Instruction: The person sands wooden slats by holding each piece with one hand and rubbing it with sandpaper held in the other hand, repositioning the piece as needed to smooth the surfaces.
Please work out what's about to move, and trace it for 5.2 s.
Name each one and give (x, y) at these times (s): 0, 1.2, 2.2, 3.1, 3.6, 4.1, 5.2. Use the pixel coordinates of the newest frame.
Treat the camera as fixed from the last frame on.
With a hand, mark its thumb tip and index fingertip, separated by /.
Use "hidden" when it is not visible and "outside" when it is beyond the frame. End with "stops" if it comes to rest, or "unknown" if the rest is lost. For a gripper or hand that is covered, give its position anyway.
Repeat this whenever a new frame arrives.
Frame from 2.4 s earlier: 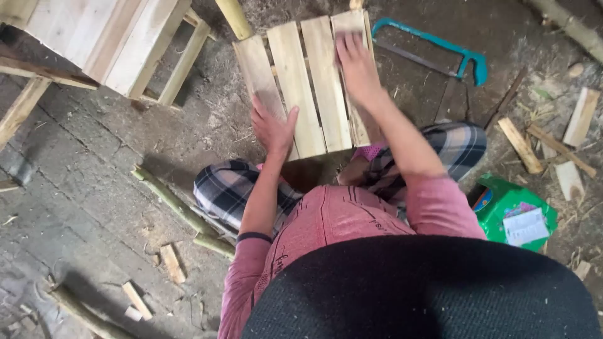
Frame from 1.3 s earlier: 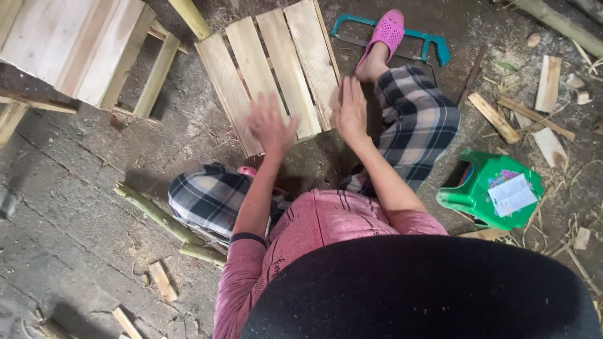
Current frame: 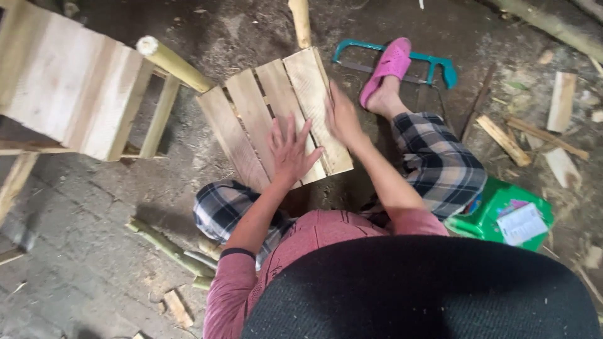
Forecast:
reddish-brown sandpaper: (334, 97) (310, 70) (327, 110) (316, 158) (318, 162) (299, 96) (315, 159)
wooden chair with four-slat seat and round posts: (275, 121) (281, 119) (283, 119) (280, 113) (286, 125) (289, 122) (292, 126)
left hand: (323, 149)/(310, 120) (307, 138)/(299, 118) (305, 131)/(296, 113) (311, 143)/(315, 144) (286, 144)/(268, 112) (293, 154)/(270, 109) (282, 99)/(252, 68)
right hand: (329, 103)/(331, 83) (301, 81)/(297, 64) (320, 126)/(314, 104) (328, 175)/(318, 156) (322, 180)/(312, 161) (303, 117)/(292, 90) (316, 175)/(307, 156)

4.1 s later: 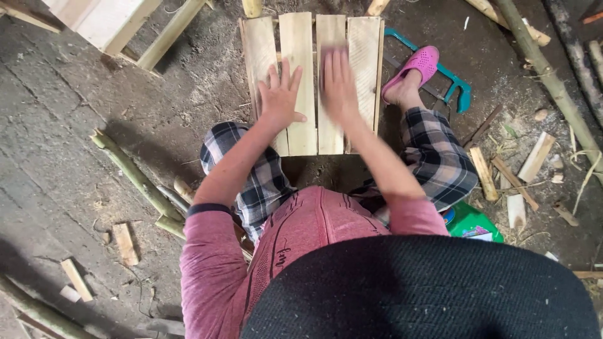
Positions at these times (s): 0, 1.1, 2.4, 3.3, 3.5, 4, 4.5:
reddish-brown sandpaper: (334, 60) (332, 131) (336, 135) (365, 81) (363, 132) (367, 81) (368, 33)
left hand: (307, 120)/(299, 64) (315, 57)/(296, 11) (308, 38)/(297, 7) (318, 44)/(301, 7) (318, 46)/(302, 8) (321, 44)/(301, 4) (318, 42)/outside
right hand: (331, 85)/(330, 51) (326, 148)/(325, 126) (336, 156)/(330, 134) (350, 99)/(357, 71) (361, 156)/(358, 129) (358, 95)/(363, 69) (359, 51)/(363, 26)

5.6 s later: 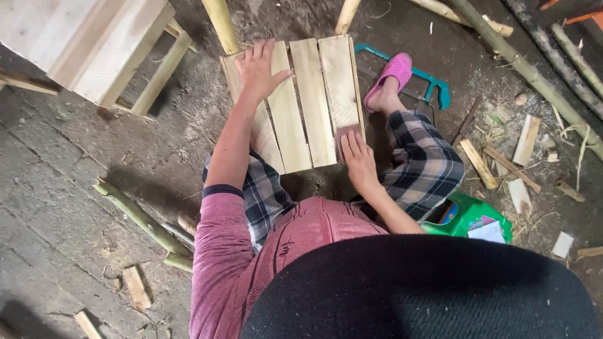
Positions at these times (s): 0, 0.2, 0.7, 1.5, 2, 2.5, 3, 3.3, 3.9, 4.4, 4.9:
reddish-brown sandpaper: (350, 139) (339, 91) (348, 136) (344, 117) (345, 134) (335, 62) (341, 98) (329, 71) (308, 54) (325, 103) (335, 145)
left hand: (293, 72)/(271, 38) (292, 71)/(269, 35) (290, 72)/(269, 37) (291, 68)/(267, 34) (290, 71)/(268, 36) (291, 68)/(268, 36) (294, 69)/(272, 36) (289, 64)/(267, 34) (282, 60)/(268, 35) stops
right hand: (348, 155)/(343, 132) (335, 109)/(335, 83) (348, 154)/(343, 132) (335, 131)/(338, 108) (344, 151)/(339, 129) (331, 74)/(328, 53) (336, 113)/(335, 89) (333, 89)/(323, 63) (306, 69)/(301, 48) (314, 117)/(321, 91) (339, 161)/(328, 141)

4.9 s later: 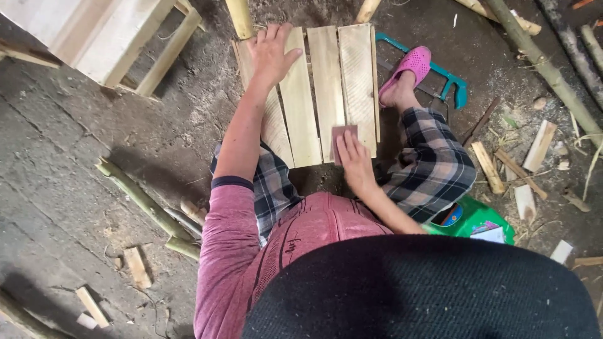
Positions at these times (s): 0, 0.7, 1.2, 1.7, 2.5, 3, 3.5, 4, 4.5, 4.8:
reddish-brown sandpaper: (345, 141) (324, 133) (312, 72) (306, 44) (296, 63) (297, 45) (289, 124) (295, 130) (281, 72) (296, 145)
wooden chair with four-slat seat and round posts: (310, 95) (309, 97) (313, 98) (314, 99) (315, 92) (323, 89) (327, 90) (335, 92) stops
left hand: (299, 50)/(288, 24) (285, 39)/(288, 26) (280, 41)/(292, 29) (274, 48)/(283, 28) (246, 43)/(236, 28) (253, 44)/(242, 24) (256, 40)/(250, 30) (259, 39)/(257, 36) (258, 32)/(258, 33) (256, 34)/(257, 36)
right hand: (348, 158)/(339, 136) (320, 148)/(316, 128) (310, 97)/(303, 67) (302, 67)/(300, 40) (297, 84)/(289, 57) (293, 65)/(291, 41) (298, 137)/(284, 118) (286, 146)/(289, 123) (280, 93)/(276, 66) (308, 160)/(290, 142)

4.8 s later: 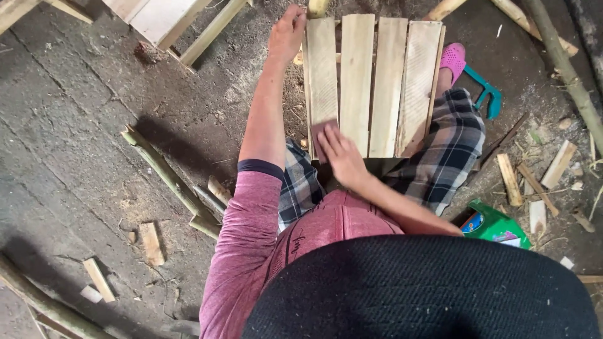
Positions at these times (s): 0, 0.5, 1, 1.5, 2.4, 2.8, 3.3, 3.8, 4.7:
reddish-brown sandpaper: (326, 137) (321, 105) (319, 32) (328, 84) (312, 67) (310, 75) (328, 149) (327, 89) (338, 144)
left hand: (303, 16)/(303, 19) (304, 21)/(307, 16) (303, 18)/(305, 7) (309, 30)/(309, 7) (289, 10)/(304, 15) (285, 11)/(304, 16) (309, 28)/(307, 15) (307, 23)/(308, 17) (307, 26)/(305, 25)
right hand: (335, 153)/(322, 132) (333, 120)/(315, 92) (314, 55)/(314, 29) (329, 100)/(320, 70) (308, 89)/(299, 55) (311, 84)/(293, 69) (333, 161)/(324, 147) (317, 104)/(322, 77) (345, 159)/(334, 141)

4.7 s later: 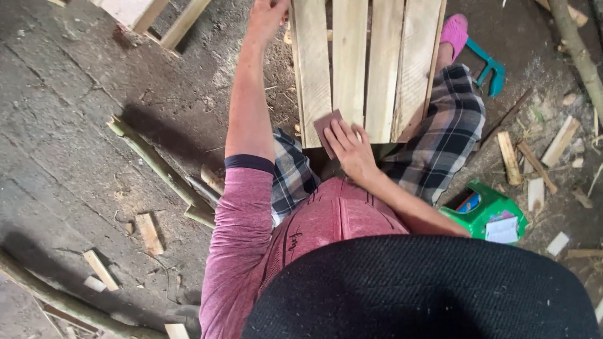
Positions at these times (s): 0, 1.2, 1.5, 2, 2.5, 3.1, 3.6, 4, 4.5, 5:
reddish-brown sandpaper: (331, 130) outside (326, 106) (323, 51) (348, 106) (346, 115) (353, 16) (365, 83) (369, 102) (373, 1)
wooden chair with four-slat seat and round posts: (367, 66) (348, 53) (345, 57) (338, 59) (328, 61) (329, 62) (332, 56) (329, 58) (327, 55) (331, 52)
left hand: outside (305, 57)/outside (292, 66)/outside (299, 42)/(284, 14) (310, 66)/(298, 9) (312, 70)/(301, 9) (317, 69)/(307, 8) (313, 78)/(304, 9) (313, 80)/(305, 10) (324, 81)/(312, 16)
right hand: (339, 146)/(326, 128) (322, 26)/outside (328, 124)/(321, 101) (321, 69)/(314, 42) (341, 119)/(338, 98) (347, 134)/(342, 110) (347, 33)/(348, 6) (348, 99)/(362, 69) (375, 121)/(363, 89) (369, 31)/outside

